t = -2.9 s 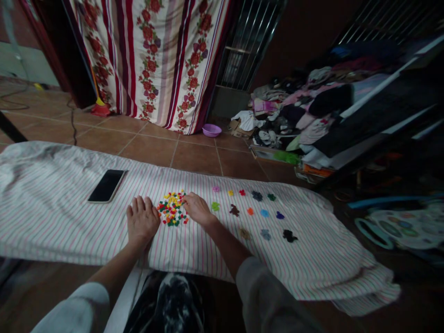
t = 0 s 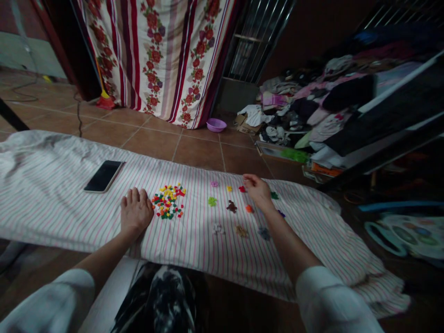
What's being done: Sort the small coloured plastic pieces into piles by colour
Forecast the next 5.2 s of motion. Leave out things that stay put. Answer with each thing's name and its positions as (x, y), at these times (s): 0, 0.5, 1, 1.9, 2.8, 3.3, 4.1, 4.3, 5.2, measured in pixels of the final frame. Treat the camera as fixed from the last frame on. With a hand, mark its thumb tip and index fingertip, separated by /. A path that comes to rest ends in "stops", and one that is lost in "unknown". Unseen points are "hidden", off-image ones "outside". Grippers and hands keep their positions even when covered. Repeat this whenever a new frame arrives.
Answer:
small dark green plastic piece: hidden hidden hidden (171, 189) (167, 189) (187, 187) (279, 200) stops
right hand: (247, 182)/(242, 177) (191, 188)/(182, 182) (180, 192)/(170, 189) (175, 191)/(170, 191) (169, 193)/(165, 191) (190, 191)/(184, 188) (279, 201)/(277, 197) (279, 205)/(279, 201) (280, 207)/(278, 203)

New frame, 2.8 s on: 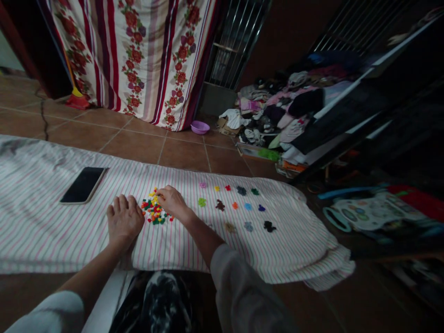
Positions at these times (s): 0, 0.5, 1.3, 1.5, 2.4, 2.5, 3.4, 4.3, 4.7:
small dark green plastic piece: (156, 192) (176, 189) (259, 195) (259, 195) (258, 197) (257, 197) hidden hidden hidden
right hand: (158, 197)/(154, 195) (180, 193)/(174, 191) (259, 196)/(257, 192) (259, 199)/(259, 195) (260, 201)/(258, 197) (262, 205)/(257, 200) (247, 189)/(240, 185) (152, 205)/(149, 208) (150, 204)/(150, 206)

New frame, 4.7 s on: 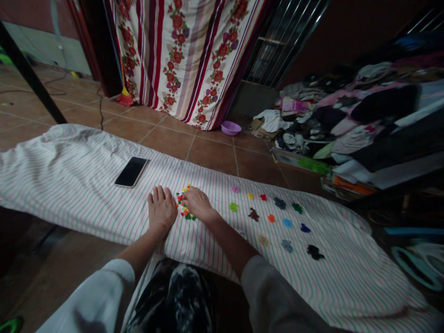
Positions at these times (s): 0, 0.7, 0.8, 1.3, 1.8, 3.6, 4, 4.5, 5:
small dark green plastic piece: (182, 197) (186, 197) (188, 199) (211, 202) (293, 209) hidden hidden hidden hidden
left hand: (173, 199)/(167, 189) (172, 199)/(167, 191) (173, 199)/(167, 192) (170, 201)/(169, 197) (172, 204)/(171, 200) (171, 203)/(169, 195) (171, 200)/(168, 193) stops
right hand: (184, 200)/(183, 203) (188, 201)/(186, 200) (189, 203)/(187, 201) (214, 205)/(209, 202) (299, 214)/(293, 209) (309, 209)/(305, 203) (247, 202)/(240, 198) (198, 220)/(192, 219) (196, 217)/(192, 216)

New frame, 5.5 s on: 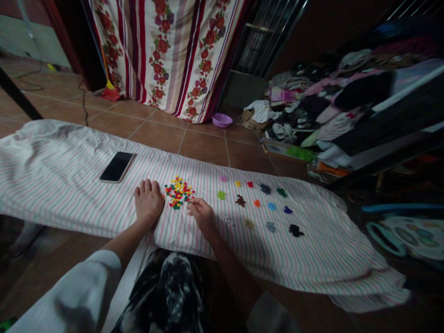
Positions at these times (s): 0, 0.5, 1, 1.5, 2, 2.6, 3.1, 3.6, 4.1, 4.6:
small dark green plastic piece: (188, 203) (188, 201) (189, 205) (199, 202) (233, 198) (291, 197) hidden hidden hidden hidden
right hand: (189, 205)/(189, 204) (190, 204)/(190, 203) (190, 207)/(190, 205) (200, 205)/(198, 201) (233, 202)/(231, 199) (290, 195)/(290, 193) (286, 198)/(285, 191) (286, 189)/(284, 185) (208, 200)/(203, 198) (193, 200)/(188, 198)

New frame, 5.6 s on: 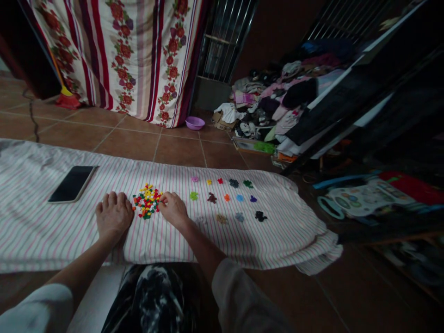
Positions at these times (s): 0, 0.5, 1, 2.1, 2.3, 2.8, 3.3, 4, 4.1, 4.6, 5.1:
small dark green plastic piece: (160, 202) (192, 188) (251, 186) hidden hidden hidden hidden hidden hidden hidden hidden
right hand: (162, 204)/(160, 202) (192, 191)/(191, 188) (250, 186)/(252, 184) (258, 194)/(253, 189) (251, 193)/(243, 189) (259, 196)/(252, 190) (257, 194)/(249, 188) (236, 180)/(228, 175) (208, 186)/(200, 184) (168, 198)/(161, 195) (167, 197)/(164, 197)

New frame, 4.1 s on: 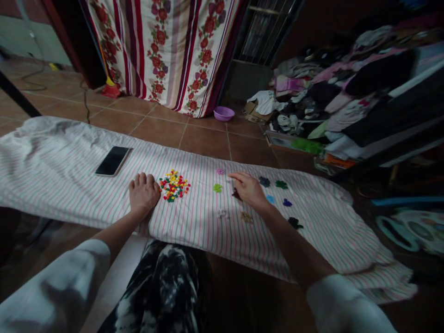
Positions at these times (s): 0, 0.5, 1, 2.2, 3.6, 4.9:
small red plastic piece: hidden (189, 184) (189, 185) hidden (247, 177) hidden
right hand: (236, 181)/(226, 177) (192, 187)/(186, 183) (191, 186)/(188, 186) unknown

